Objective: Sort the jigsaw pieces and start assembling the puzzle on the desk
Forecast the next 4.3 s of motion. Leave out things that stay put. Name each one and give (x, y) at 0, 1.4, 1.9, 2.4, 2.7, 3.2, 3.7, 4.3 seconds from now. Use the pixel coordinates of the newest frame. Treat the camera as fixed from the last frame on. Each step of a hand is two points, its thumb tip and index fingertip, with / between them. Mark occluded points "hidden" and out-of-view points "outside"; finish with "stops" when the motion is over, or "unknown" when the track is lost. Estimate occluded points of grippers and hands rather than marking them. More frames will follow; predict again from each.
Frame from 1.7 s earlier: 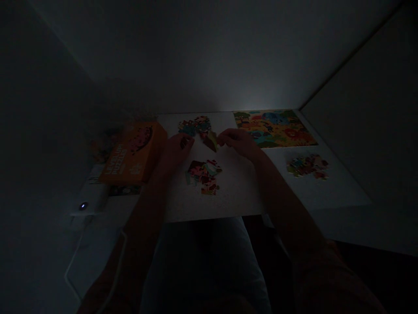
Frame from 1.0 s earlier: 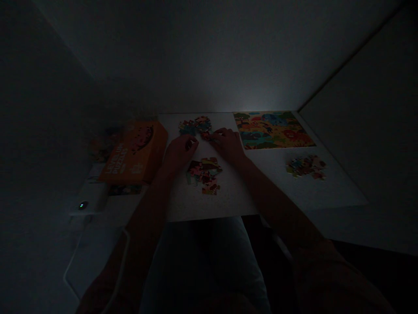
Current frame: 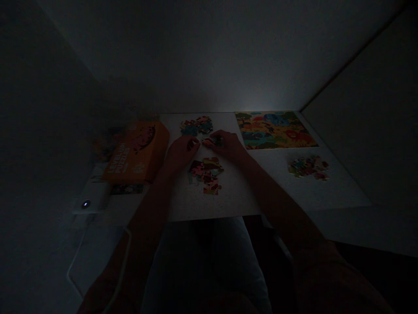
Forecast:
red and orange jigsaw piece: (208, 142) (204, 165) hidden hidden hidden hidden hidden hidden
mint jigsaw piece with teal back: hidden (211, 140) (211, 142) (211, 136) (206, 142) (219, 135) (204, 158) (204, 158)
pale green jigsaw piece: hidden (197, 133) (194, 141) (196, 140) (197, 145) (201, 143) hidden hidden
left hand: (198, 144)/(198, 143) (193, 132)/(190, 134) (201, 142)/(198, 144) (202, 139)/(199, 138) (199, 134)/(198, 142) (195, 137)/(196, 136) (187, 126)/(193, 137) (193, 143)/(187, 130)
right hand: (206, 145)/(209, 138) (212, 143)/(213, 134) (209, 149)/(213, 137) (210, 140)/(213, 135) (206, 147)/(207, 142) (221, 129)/(221, 125) (216, 152)/(215, 147) (217, 142)/(215, 140)

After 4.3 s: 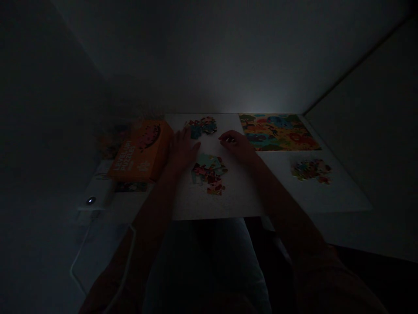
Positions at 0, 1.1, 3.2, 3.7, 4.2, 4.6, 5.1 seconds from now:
pink and white jigsaw piece: hidden (220, 131) (226, 141) stops
red jigsaw piece with teal back: hidden hidden (223, 125) (223, 129) (222, 127) (225, 124) (277, 111)
striped jigsaw piece with teal back: hidden hidden hidden hidden (215, 137) (206, 132) (202, 127)
right hand: (221, 143)/(219, 140) (224, 129)/(225, 131) (225, 133)/(226, 126) (225, 130)/(226, 126) (223, 131)/(227, 129) (228, 126)/(230, 125) (286, 115)/(283, 117)

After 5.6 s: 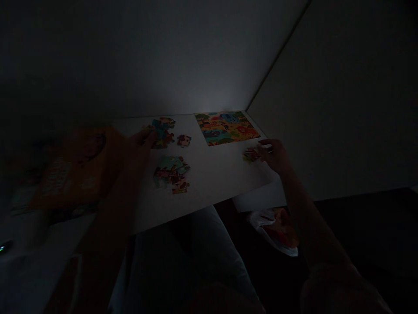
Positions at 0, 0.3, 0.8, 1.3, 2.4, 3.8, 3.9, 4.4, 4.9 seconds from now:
striped jigsaw piece with teal back: (159, 131) (166, 132) (178, 132) (247, 148) (243, 154) hidden hidden hidden hidden
green and orange jigsaw piece: hidden (169, 144) (168, 141) (168, 141) (178, 153) (250, 152) (249, 153) hidden hidden
bright pink jigsaw piece: hidden hidden hidden hidden (165, 140) (160, 136) (162, 137) (181, 146) (182, 172)
left hand: (156, 131)/(154, 134) (163, 135)/(161, 138) (167, 141)/(164, 137) (164, 137)/(162, 135) (170, 141)/(168, 138) (168, 139)/(158, 128) (171, 141)/(161, 130) (184, 160)/(180, 141) (164, 148)/(159, 143)
right hand: (253, 147)/(256, 146) (196, 146)/(197, 142) (187, 130)/(187, 132) (247, 150)/(250, 150) (181, 149)/(183, 153) (256, 150)/(250, 146) (265, 147)/(261, 142) (186, 145)/(188, 148) (184, 145)/(188, 138)

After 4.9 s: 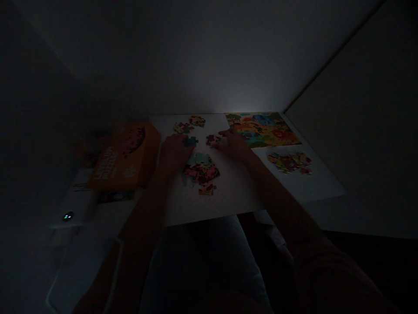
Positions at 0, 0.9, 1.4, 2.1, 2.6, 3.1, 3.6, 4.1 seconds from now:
pink and white jigsaw piece: (213, 140) (253, 136) hidden hidden hidden hidden hidden hidden
teal-backed jigsaw piece: (190, 140) (192, 140) (193, 131) hidden hidden hidden hidden hidden
yellow patterned jigsaw piece: (197, 120) (197, 120) (197, 120) (197, 120) (196, 121) (201, 125) (207, 129) hidden
left hand: (194, 145)/(189, 140) (192, 144)/(186, 129) (192, 135)/(189, 135) (173, 120)/(181, 134) (159, 119)/(168, 127) (166, 123)/(171, 128) (192, 136)/(189, 132) (192, 133)/(190, 136)
right hand: (213, 145)/(217, 137) (257, 135)/(257, 132) (254, 146)/(257, 143) (210, 149)/(213, 144) (201, 133)/(203, 127) unknown

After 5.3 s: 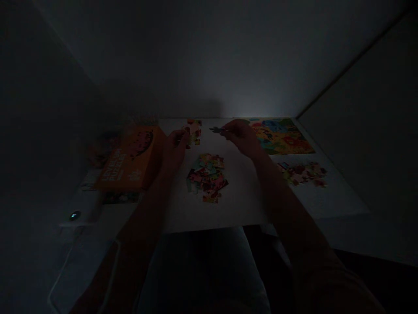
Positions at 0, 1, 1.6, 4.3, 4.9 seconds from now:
teal-backed jigsaw piece: (217, 130) (292, 157) hidden hidden hidden
orange and cream jigsaw piece: (195, 127) (199, 127) (217, 136) hidden hidden
cream patterned jigsaw piece: hidden hidden hidden (188, 136) (210, 137)
left hand: (188, 130)/(185, 134) (193, 130)/(189, 136) (196, 135)/(193, 139) (170, 136)/(177, 132) (209, 150)/(207, 146)
right hand: (220, 131)/(224, 129) (275, 153)/(274, 151) (223, 135)/(223, 143) (187, 141)/(191, 132) (208, 144)/(214, 138)

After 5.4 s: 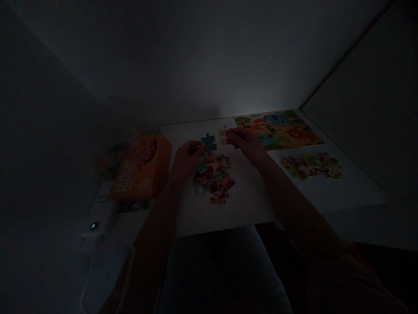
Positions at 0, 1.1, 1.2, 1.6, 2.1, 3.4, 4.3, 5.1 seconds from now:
cream patterned jigsaw piece: (225, 135) (222, 157) (222, 157) hidden hidden hidden hidden hidden
yellow jigsaw piece with teal back: (208, 142) (199, 141) (200, 141) (200, 162) hidden hidden hidden hidden
left hand: (206, 146)/(202, 146) (192, 136)/(190, 139) (192, 136)/(191, 139) (182, 129)/(188, 140) (194, 139)/(197, 144) (200, 155)/(195, 143) (205, 154)/(193, 141) (204, 191)/(208, 177)
right hand: (225, 134)/(226, 136) (225, 147)/(220, 146) (228, 147)/(221, 145) (221, 145)/(220, 144) (215, 180)/(207, 151) (223, 174)/(214, 156) (225, 167)/(216, 153) (220, 183)/(213, 176)

